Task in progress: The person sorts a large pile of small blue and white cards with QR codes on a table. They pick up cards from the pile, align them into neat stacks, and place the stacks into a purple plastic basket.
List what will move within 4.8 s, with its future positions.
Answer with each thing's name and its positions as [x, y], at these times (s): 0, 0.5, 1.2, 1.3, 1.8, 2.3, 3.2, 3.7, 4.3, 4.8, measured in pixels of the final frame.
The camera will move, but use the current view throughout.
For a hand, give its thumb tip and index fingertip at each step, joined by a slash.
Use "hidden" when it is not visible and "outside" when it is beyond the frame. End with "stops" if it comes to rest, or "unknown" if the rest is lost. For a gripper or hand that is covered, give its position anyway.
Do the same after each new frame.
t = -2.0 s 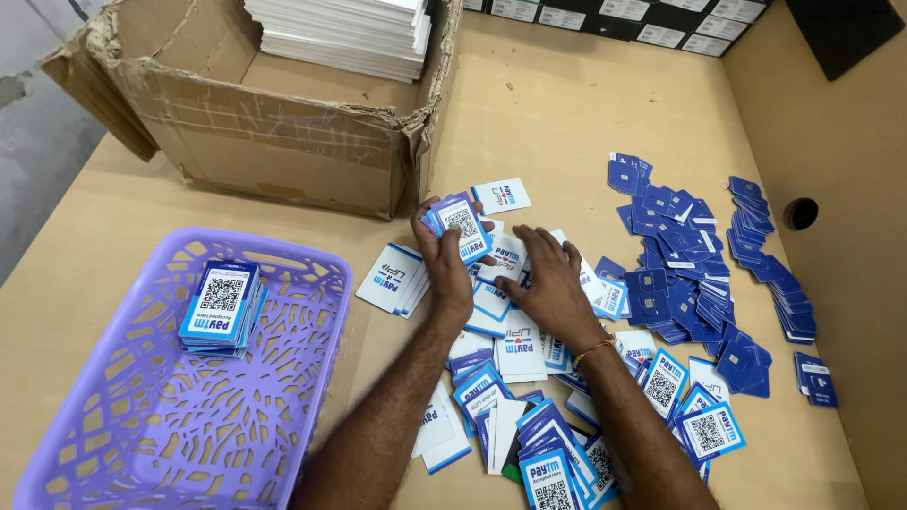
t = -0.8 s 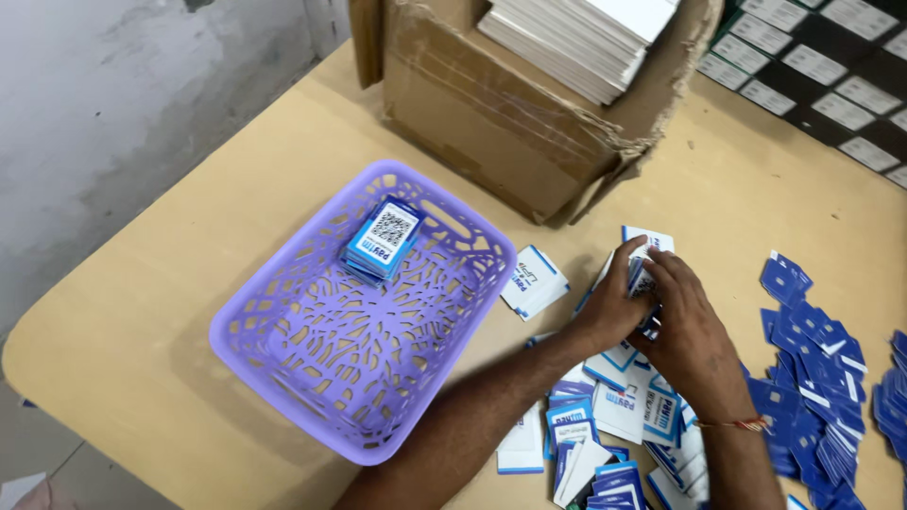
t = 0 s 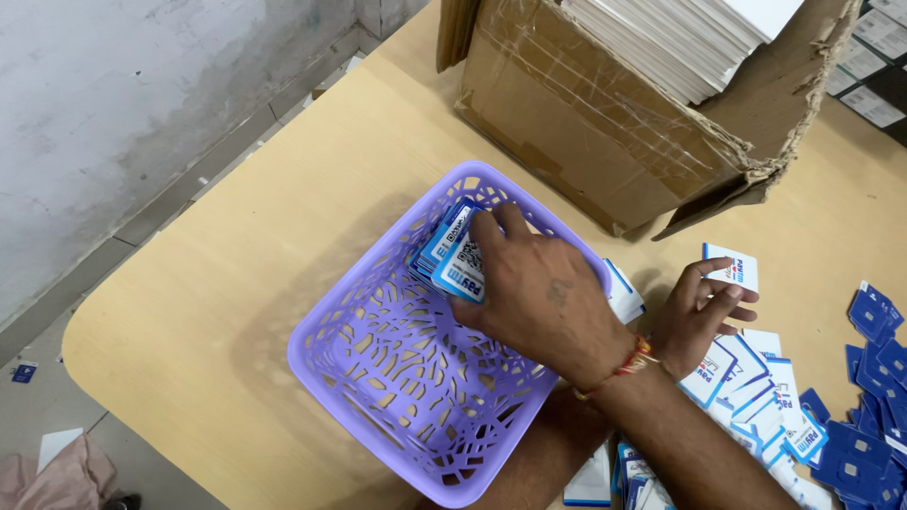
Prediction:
stack of blue and white QR cards: [465, 258] [461, 235] [461, 247] stops
stack of blue and white QR cards: hidden hidden hidden hidden hidden [730, 298] [748, 319] [730, 313] [727, 311] [735, 314]
left hand: [737, 289]/[732, 266] [735, 294]/[733, 274] [732, 322]/[748, 297] [729, 328]/[745, 316] [716, 321]/[724, 306] [726, 292]/[725, 261] [739, 305]/[750, 271] [734, 296]/[726, 265] [717, 300]/[728, 272] [733, 295]/[736, 274]
right hand: [452, 302]/[487, 236] [447, 267]/[491, 244] [478, 262]/[509, 286] [567, 252]/[590, 279] [755, 316]/[771, 276] [742, 361]/[739, 318] [764, 388]/[765, 353] [775, 381]/[789, 369] [741, 417]/[753, 379] [858, 395]/[874, 386]

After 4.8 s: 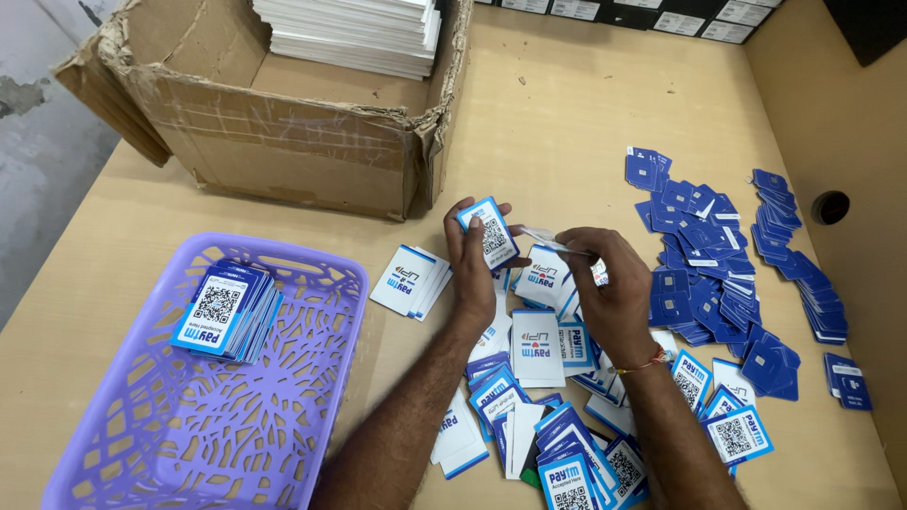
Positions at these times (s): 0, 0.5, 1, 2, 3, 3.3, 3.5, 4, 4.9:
stack of blue and white QR cards: [489, 234] [492, 236] [495, 237] [492, 236] [489, 236] [510, 244] stops
left hand: [473, 221]/[476, 201] [489, 225]/[481, 202] [487, 220]/[489, 202] [485, 224]/[484, 203] [474, 233]/[470, 205] [481, 223]/[502, 207] [483, 225]/[488, 205] [490, 221]/[493, 200] [480, 217]/[499, 201]
right hand: [569, 253]/[569, 241] [529, 299]/[557, 253] [587, 243]/[591, 234] [591, 239]/[603, 235] [549, 282]/[532, 269] [546, 276]/[519, 248] [546, 273]/[539, 230] [596, 230]/[604, 225] [575, 249]/[593, 237]

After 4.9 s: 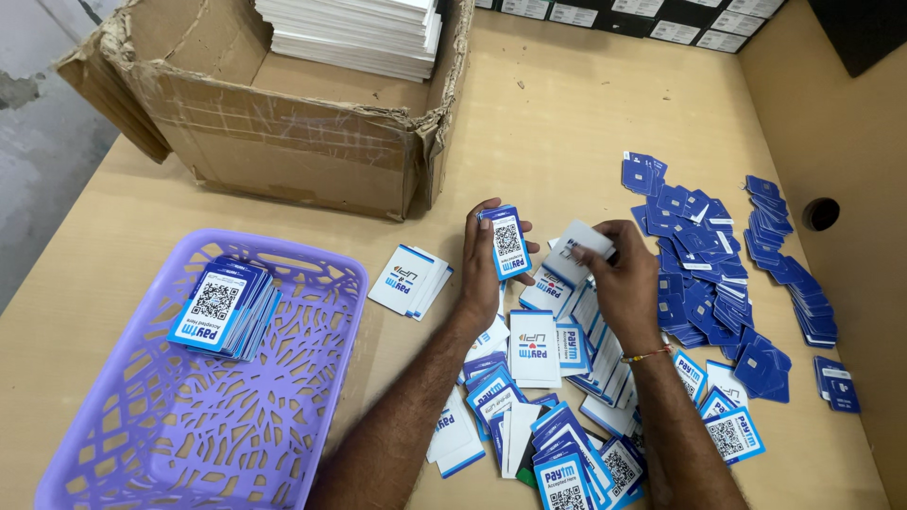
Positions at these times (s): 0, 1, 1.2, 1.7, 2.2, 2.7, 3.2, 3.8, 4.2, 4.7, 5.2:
stack of blue and white QR cards: [506, 242] [514, 241] [506, 237] [503, 233] [521, 241] [517, 246] [515, 247] [272, 273] [188, 297] [203, 295] [203, 295]
left hand: [482, 216]/[501, 201] [501, 232]/[497, 211] [494, 237]/[486, 206] [477, 219]/[504, 204] [485, 218]/[517, 204] [498, 224]/[522, 208] [490, 221]/[497, 201] [438, 233]/[469, 205] [495, 220]/[502, 204] stops
right hand: [576, 249]/[594, 238] [529, 291]/[518, 251] [539, 276]/[557, 242] [595, 238]/[604, 235] [520, 295]/[519, 266] [516, 289]/[518, 250] [503, 291]/[501, 219] [230, 345]/[232, 252] [126, 361]/[148, 297] [145, 356]/[214, 336] [160, 359]/[207, 333]

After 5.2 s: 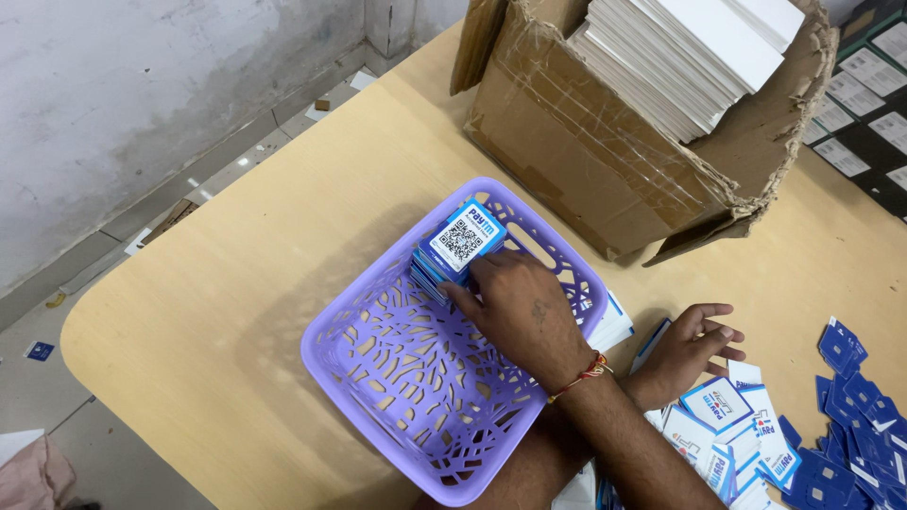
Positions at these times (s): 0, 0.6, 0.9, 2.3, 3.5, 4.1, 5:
stack of blue and white QR cards: hidden hidden hidden [728, 364] [748, 369] [724, 352] [722, 343]
left hand: [724, 331]/[728, 314] [723, 349]/[736, 341] [725, 356]/[735, 346] [730, 345]/[735, 326] [739, 338]/[753, 328] [735, 338]/[732, 314] [735, 336]/[725, 311]
right hand: [444, 292]/[482, 291] [710, 325]/[716, 328] [759, 424]/[815, 419] [820, 423]/[845, 400] [749, 423]/[762, 407] [770, 423]/[795, 402] [822, 450]/[823, 433]

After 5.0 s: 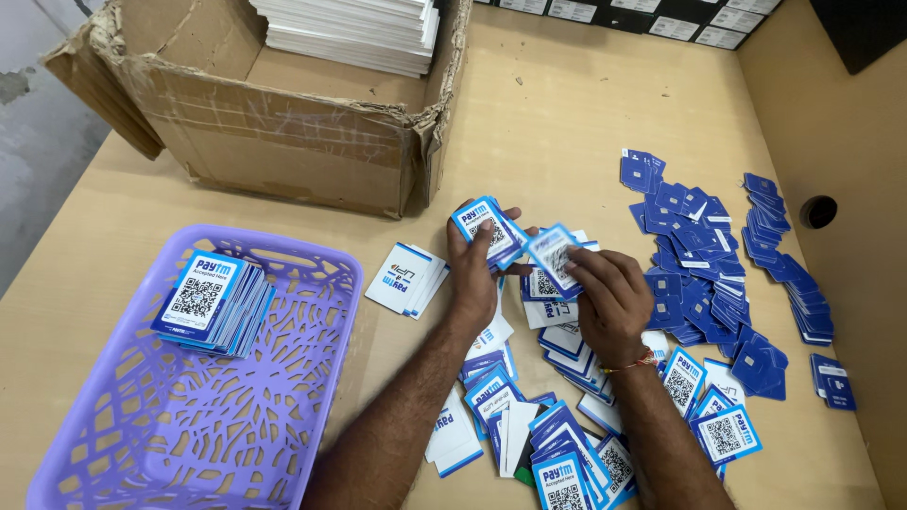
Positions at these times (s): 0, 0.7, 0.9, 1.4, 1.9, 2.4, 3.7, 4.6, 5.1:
stack of blue and white QR cards: [489, 231] [497, 233] [499, 235] [500, 241] [508, 239] [514, 242] [550, 257] [497, 237] [480, 234]
left hand: [487, 221]/[482, 201] [493, 233]/[484, 196] [497, 232]/[489, 199] [498, 234]/[488, 204] [500, 224]/[496, 203] [492, 225]/[505, 204] [539, 243]/[557, 228] [466, 216]/[488, 192] [459, 219]/[466, 196]
right hand: [581, 276]/[567, 263] [551, 291]/[561, 260] [577, 249]/[580, 241] [547, 315]/[549, 267] [583, 249]/[600, 245] [554, 264]/[554, 244] [566, 256]/[567, 238] [582, 254]/[590, 251] [529, 284]/[539, 243]

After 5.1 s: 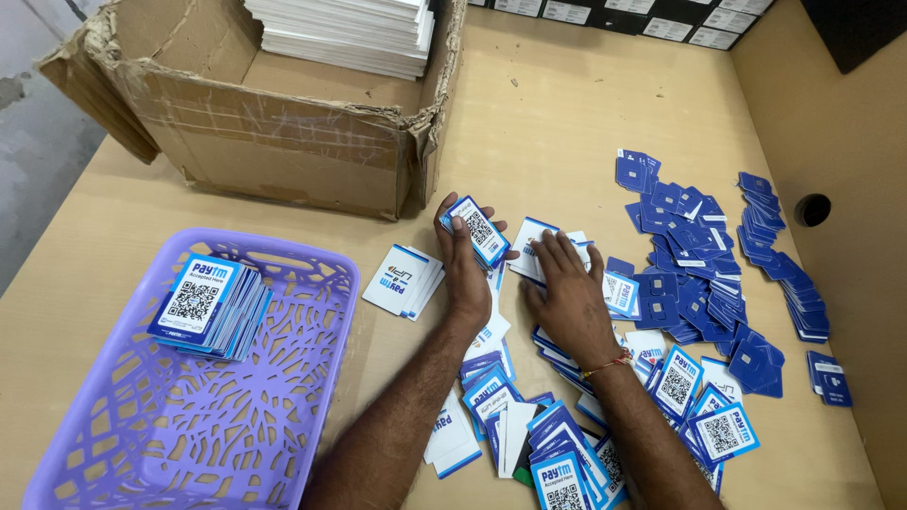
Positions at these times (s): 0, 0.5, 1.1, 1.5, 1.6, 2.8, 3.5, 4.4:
stack of blue and white QR cards: [476, 232] [490, 234] [480, 233] [481, 232] [489, 235] [524, 270] [439, 223] [117, 297]
left hand: [455, 218]/[462, 195] [469, 217]/[485, 194] [454, 215]/[472, 194] [453, 215]/[473, 193] [462, 216]/[483, 194] [516, 230]/[537, 214] [463, 214]/[494, 197] [494, 223]/[502, 208]
right hand: [526, 282]/[535, 242] [569, 261]/[566, 249] [530, 283]/[548, 242] [573, 263]/[568, 253] [572, 266]/[565, 254] [505, 313]/[520, 233] [431, 273]/[459, 181] [122, 352]/[126, 304]

